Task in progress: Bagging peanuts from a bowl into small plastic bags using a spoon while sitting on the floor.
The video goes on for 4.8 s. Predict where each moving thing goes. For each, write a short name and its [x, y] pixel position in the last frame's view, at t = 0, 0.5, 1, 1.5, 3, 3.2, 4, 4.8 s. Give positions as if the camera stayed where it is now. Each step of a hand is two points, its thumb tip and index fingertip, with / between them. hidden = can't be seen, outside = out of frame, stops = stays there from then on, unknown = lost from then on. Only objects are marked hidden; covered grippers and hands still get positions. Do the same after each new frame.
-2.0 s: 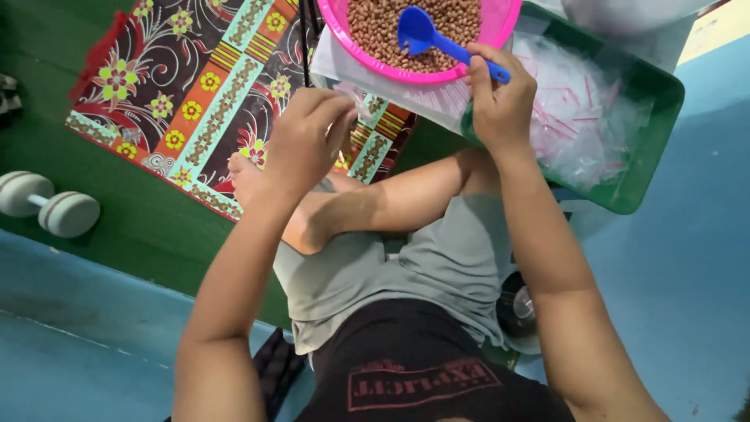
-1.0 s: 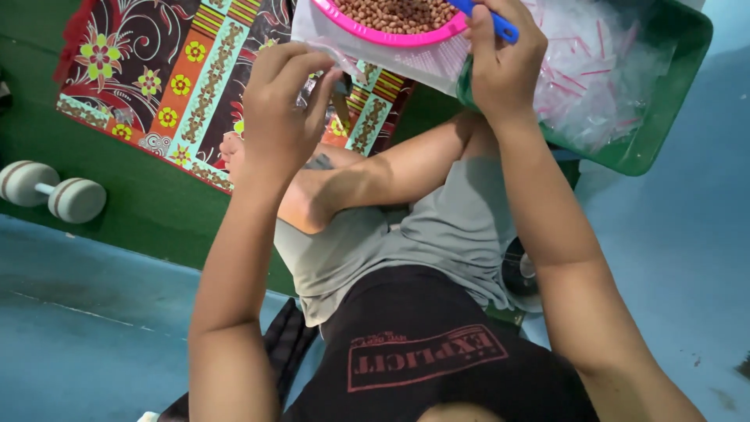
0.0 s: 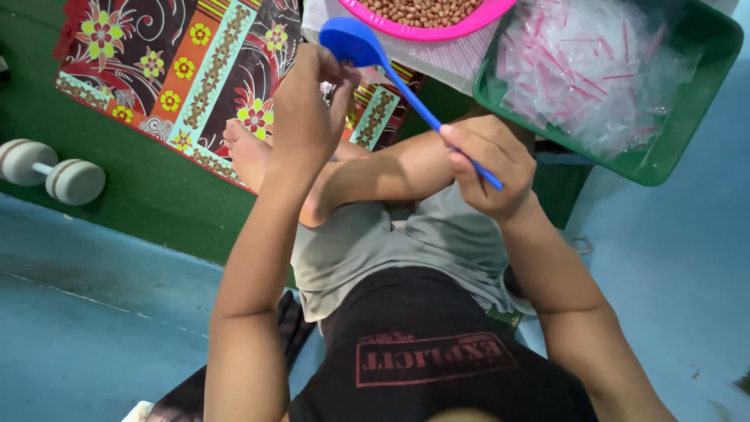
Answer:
blue plastic spoon: [405, 94] [429, 87] [425, 103] [456, 160] [698, 59] [677, 76] [631, 113] [519, 162]
small clear zip bag: [361, 75] [363, 80] [357, 79] [412, 158] hidden hidden hidden hidden
left hand: [351, 80]/[333, 71] [359, 82]/[341, 70] [358, 86]/[350, 73] [400, 168]/[398, 156] [377, 197]/[373, 187] [379, 204]/[378, 192] [390, 214]/[391, 200] [393, 202]/[379, 165]
right hand: [449, 150]/[445, 133] [481, 133]/[470, 115] [467, 170]/[465, 148] [419, 165]/[421, 132] outside outside [562, 71]/[564, 71] [472, 156]/[477, 149]

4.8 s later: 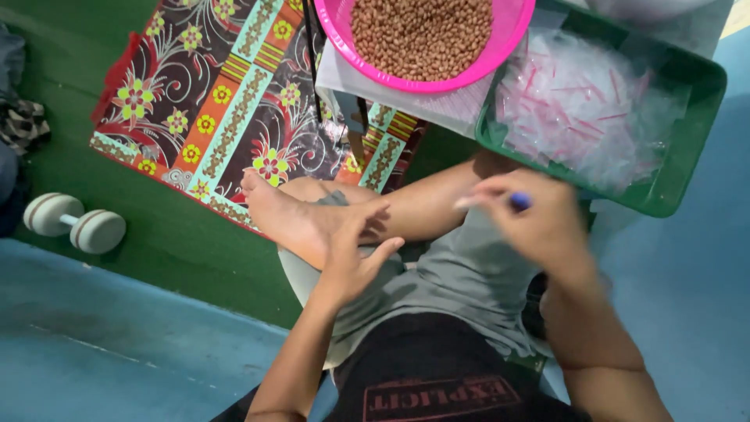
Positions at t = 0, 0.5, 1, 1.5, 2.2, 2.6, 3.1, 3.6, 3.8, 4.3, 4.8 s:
blue plastic spoon: [520, 203] [478, 244] [465, 255] [469, 253] [484, 247] [530, 103] [467, 61] [486, 49] [491, 50] stops
small clear zip bag: [469, 202] [409, 253] [403, 241] [402, 246] [409, 254] [382, 224] [384, 228] stops
left hand: [404, 240]/[390, 206] [403, 250]/[404, 245] [406, 253]/[402, 250] [398, 244]/[393, 251] [398, 255]/[402, 245] [369, 239]/[368, 226] [371, 242]/[372, 229] stops
right hand: [477, 197]/[480, 191] [411, 246]/[415, 246] [400, 251]/[408, 241] [411, 243]/[414, 241] [418, 241]/[424, 238] [610, 120]/[574, 103] [493, 79]/[488, 66] [527, 73]/[520, 56] stops

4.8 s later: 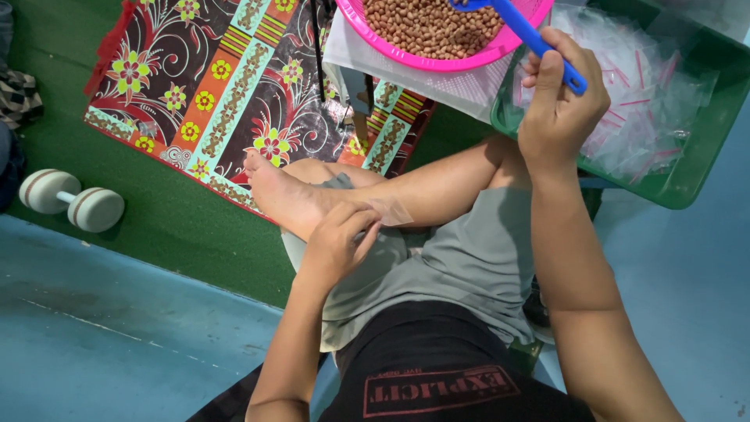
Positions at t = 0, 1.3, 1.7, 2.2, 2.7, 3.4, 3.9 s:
blue plastic spoon: [516, 25] [519, 27] [489, 86] [399, 173] [395, 178] [456, 221] [456, 223]
small clear zip bag: [390, 212] [391, 211] [370, 185] [355, 160] [349, 151] [410, 221] [410, 221]
left hand: [377, 226]/[379, 213] [375, 226]/[376, 215] [359, 196]/[357, 187] [357, 160]/[334, 151] [352, 153]/[335, 153] [412, 223]/[408, 217] [406, 225]/[407, 219]
right hand: [550, 54]/[545, 33] [564, 58]/[553, 37] [568, 117]/[551, 99] [448, 222]/[441, 196] [444, 242]/[435, 215] [417, 223]/[415, 215] [416, 225]/[412, 218]

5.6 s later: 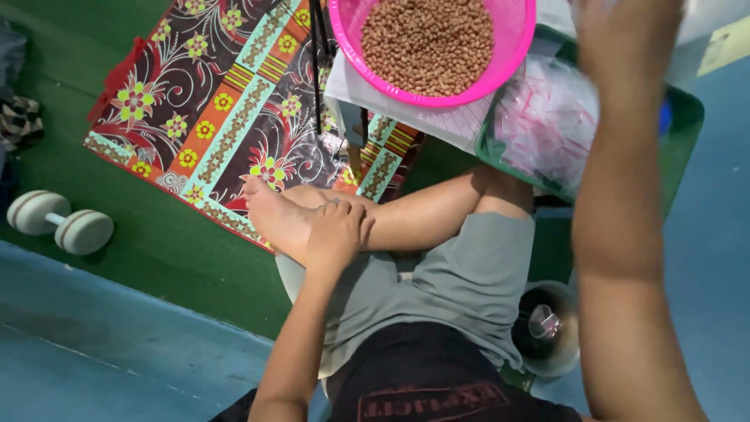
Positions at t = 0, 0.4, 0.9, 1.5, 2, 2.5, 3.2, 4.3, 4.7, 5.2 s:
blue plastic spoon: [663, 115] [594, 177] [596, 176] [603, 185] [461, 237] [473, 251] [438, 240] [534, 174] [483, 81] [494, 74]
small clear zip bag: hidden hidden hidden [548, 139] [423, 249] [406, 247] [400, 249] [391, 231] stops
left hand: [373, 217]/[361, 212] [370, 219]/[358, 212] [369, 217]/[357, 212] [368, 216]/[355, 211] [396, 246]/[397, 235] [395, 253]/[394, 246] [402, 257]/[396, 252] [377, 245]/[378, 229] [376, 242]/[378, 227] [377, 238]/[377, 224]
right hand: outside [533, 146]/[539, 135] [522, 150]/[542, 149] [548, 138]/[556, 141] [425, 250]/[425, 229] [408, 239]/[421, 217] [404, 249]/[406, 243] [674, 170]/[597, 154] [492, 113]/[496, 92] [534, 100]/[524, 86]

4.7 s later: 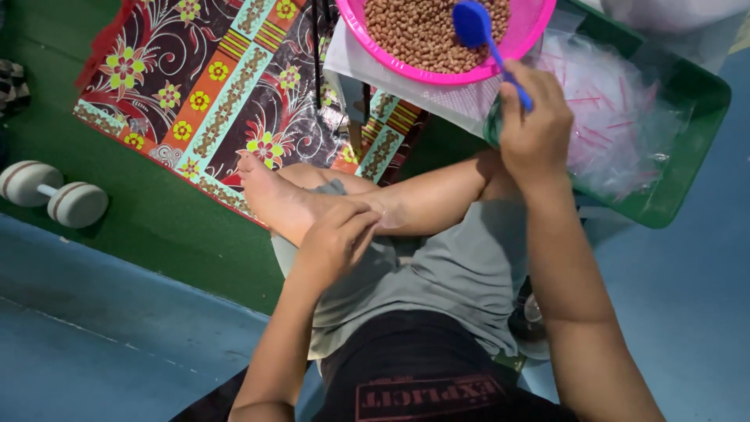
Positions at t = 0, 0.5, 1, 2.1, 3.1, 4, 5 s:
blue plastic spoon: [493, 52] [505, 43] [517, 43] [526, 41] [533, 44] [484, 139] [395, 189]
small clear zip bag: [388, 216] [387, 213] [390, 215] [389, 215] [387, 217] [369, 186] [351, 156]
left hand: [375, 228]/[376, 212] [375, 224]/[376, 209] [374, 223]/[375, 210] [375, 226]/[375, 211] [374, 227]/[375, 213] [358, 203]/[359, 193] [359, 160]/[336, 165]
right hand: [502, 89]/[507, 65] [549, 74]/[539, 57] [551, 76]/[545, 58] [558, 81]/[555, 61] [564, 82]/[559, 63] [561, 167]/[542, 148] [434, 255]/[429, 230]

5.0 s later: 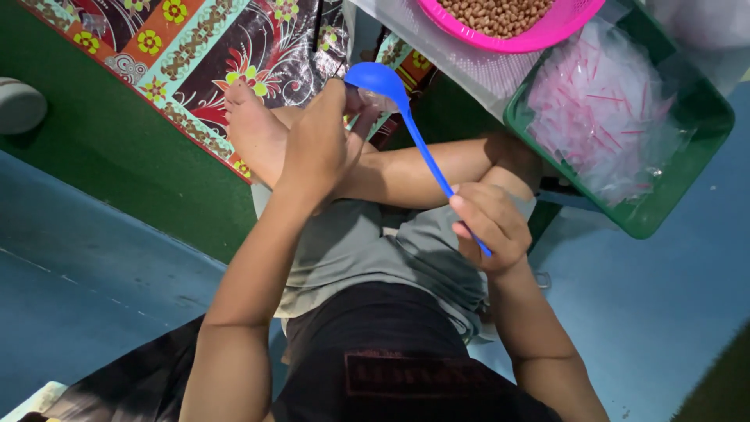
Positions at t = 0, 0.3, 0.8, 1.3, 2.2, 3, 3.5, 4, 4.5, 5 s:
blue plastic spoon: [422, 148] [465, 163] [467, 198] [464, 202] [455, 206] [574, 169] [642, 148] [606, 170] stops
small clear zip bag: [373, 103] [374, 96] [414, 193] [416, 194] [414, 200] hidden hidden hidden hidden hidden
left hand: [380, 110]/[354, 110] [380, 109]/[373, 110] [410, 197]/[399, 193] [418, 206]/[414, 193] [413, 201]/[413, 201] [381, 180]/[379, 165] stops
right hand: [451, 224]/[448, 198] [508, 260]/[501, 216] [429, 201]/[441, 163] [422, 200]/[422, 194] [421, 198]/[422, 200] unknown

